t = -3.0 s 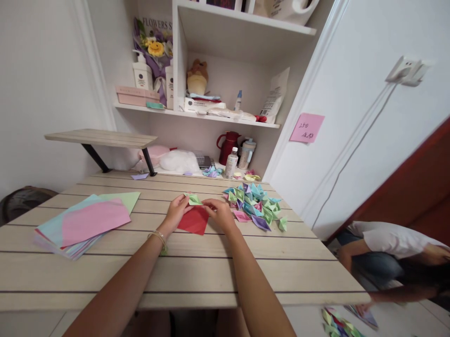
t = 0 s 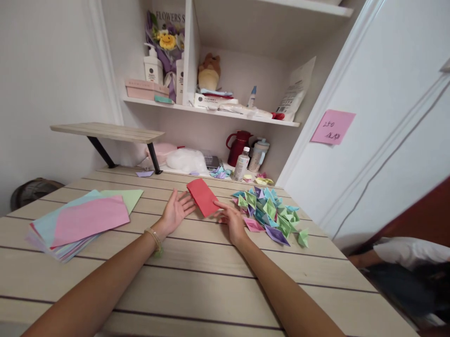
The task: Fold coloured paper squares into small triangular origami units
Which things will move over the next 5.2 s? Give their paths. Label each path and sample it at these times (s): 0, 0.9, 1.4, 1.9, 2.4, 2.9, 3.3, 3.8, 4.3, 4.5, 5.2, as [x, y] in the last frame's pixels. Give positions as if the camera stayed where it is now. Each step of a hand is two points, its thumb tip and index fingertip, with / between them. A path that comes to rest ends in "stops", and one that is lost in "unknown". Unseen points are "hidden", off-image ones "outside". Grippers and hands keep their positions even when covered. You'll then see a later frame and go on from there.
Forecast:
red paper square: [204, 198] [207, 206] [207, 206] [211, 203] [209, 206] [207, 209] stops
left hand: [182, 192]/[192, 193] [204, 209]/[205, 208] [198, 205]/[204, 203] [202, 211]/[204, 207] [201, 207]/[202, 208] [203, 212]/[203, 208] [201, 207]/[199, 197] [207, 216]/[208, 206] [206, 215]/[207, 201] [204, 216]/[209, 202] [204, 216]/[205, 208]
right hand: [223, 212]/[214, 206] [215, 210]/[213, 211] [208, 218]/[209, 214] [217, 209]/[217, 202] [216, 209]/[214, 215] [214, 211]/[217, 202] [216, 208]/[213, 206] [214, 211]/[214, 208] [213, 213]/[214, 206] [212, 216]/[212, 204] [215, 217]/[214, 211]

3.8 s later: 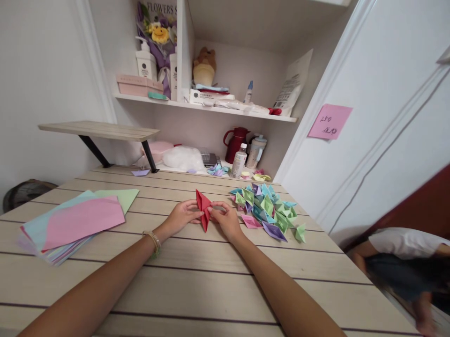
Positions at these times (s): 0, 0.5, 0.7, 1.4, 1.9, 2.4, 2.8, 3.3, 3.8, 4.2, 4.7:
left hand: [204, 214]/[205, 204] [203, 213]/[203, 199] [201, 215]/[206, 200] [201, 214]/[202, 206] [198, 207]/[197, 203] [202, 216]/[202, 201] [200, 206]/[200, 205] [200, 208]/[203, 203] [200, 205]/[202, 204] [204, 211]/[205, 207] [203, 214]/[206, 206]

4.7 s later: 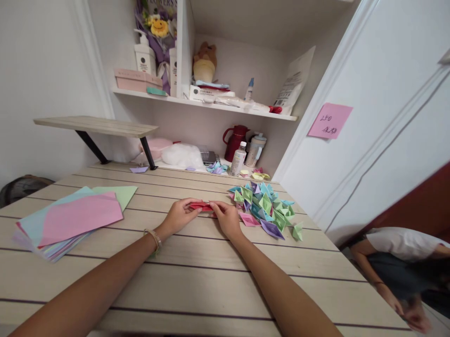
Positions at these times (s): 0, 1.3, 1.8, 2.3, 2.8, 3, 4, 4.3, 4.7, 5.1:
left hand: [202, 211]/[204, 203] [205, 223]/[205, 207] [202, 211]/[198, 201] [204, 212]/[204, 206] [199, 210]/[200, 205] [198, 206]/[199, 203] [203, 211]/[201, 205] [201, 207]/[202, 206] [200, 210]/[203, 204] [201, 212]/[205, 203]
right hand: [212, 205]/[208, 204] [210, 208]/[205, 205] [207, 213]/[203, 208] [208, 213]/[203, 204] [213, 209]/[209, 204] [211, 208]/[209, 206] [208, 210]/[206, 207] stops

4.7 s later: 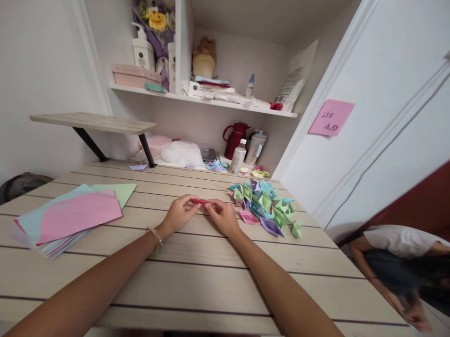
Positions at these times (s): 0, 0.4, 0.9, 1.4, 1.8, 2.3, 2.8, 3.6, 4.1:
red paper square: [200, 201] [203, 207] [202, 206] [202, 213] [200, 207] [199, 202] [202, 203] [195, 211] [199, 206]
left hand: [199, 207]/[202, 202] [200, 210]/[204, 201] [200, 207]/[196, 199] [200, 207]/[201, 207] [196, 199]/[194, 200] [190, 196]/[186, 195] [201, 207]/[194, 196] [195, 202]/[193, 197] [189, 194]/[193, 199]
right hand: [208, 207]/[204, 203] [210, 209]/[206, 202] [207, 209]/[208, 205] [208, 210]/[207, 210] [207, 208]/[206, 208] [210, 203]/[211, 201] [209, 205]/[208, 202] [209, 209]/[207, 199] [203, 217]/[203, 215]

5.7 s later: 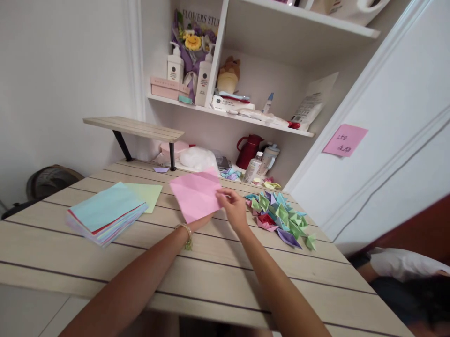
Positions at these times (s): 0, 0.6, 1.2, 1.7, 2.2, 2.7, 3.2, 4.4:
pink paper square: [197, 195] [225, 199] [225, 198] [222, 200] [221, 199] [226, 201] [224, 196] [226, 204]
left hand: [214, 198]/[215, 195] [221, 209]/[221, 203] [217, 197]/[206, 189] [224, 209]/[222, 200] [225, 209]/[220, 197] [226, 207]/[225, 210] [223, 203]/[223, 198] [224, 205]/[222, 205]
right hand: [220, 197]/[217, 192] [248, 204]/[242, 199] [243, 205]/[247, 194] [229, 223]/[230, 203] [237, 210]/[236, 200] [236, 210]/[232, 209] [236, 210]/[239, 195] [238, 207]/[234, 212]

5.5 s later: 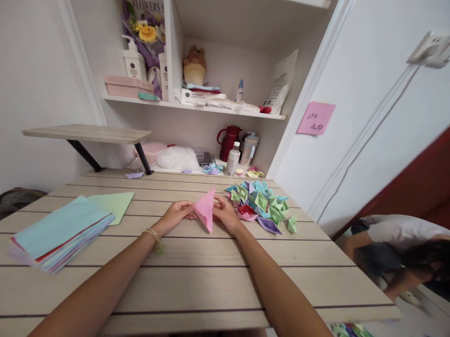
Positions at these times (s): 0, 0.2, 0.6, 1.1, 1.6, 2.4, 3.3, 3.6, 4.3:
pink paper square: [205, 210] [204, 215] [197, 218] [200, 213] [205, 209] [197, 208] [200, 208] [202, 207] [203, 218]
left hand: [197, 207]/[199, 209] [197, 208]/[200, 210] [197, 209]/[200, 204] [196, 207]/[198, 206] [197, 209]/[198, 209] [196, 208]/[196, 206] [198, 210]/[197, 198] [198, 209]/[200, 204] [202, 218]/[197, 212]
right hand: [209, 211]/[207, 197] [207, 213]/[205, 208] [205, 218]/[202, 211] [206, 214]/[205, 212] [212, 204]/[213, 200] [208, 208]/[205, 207] [207, 210]/[204, 202] stops

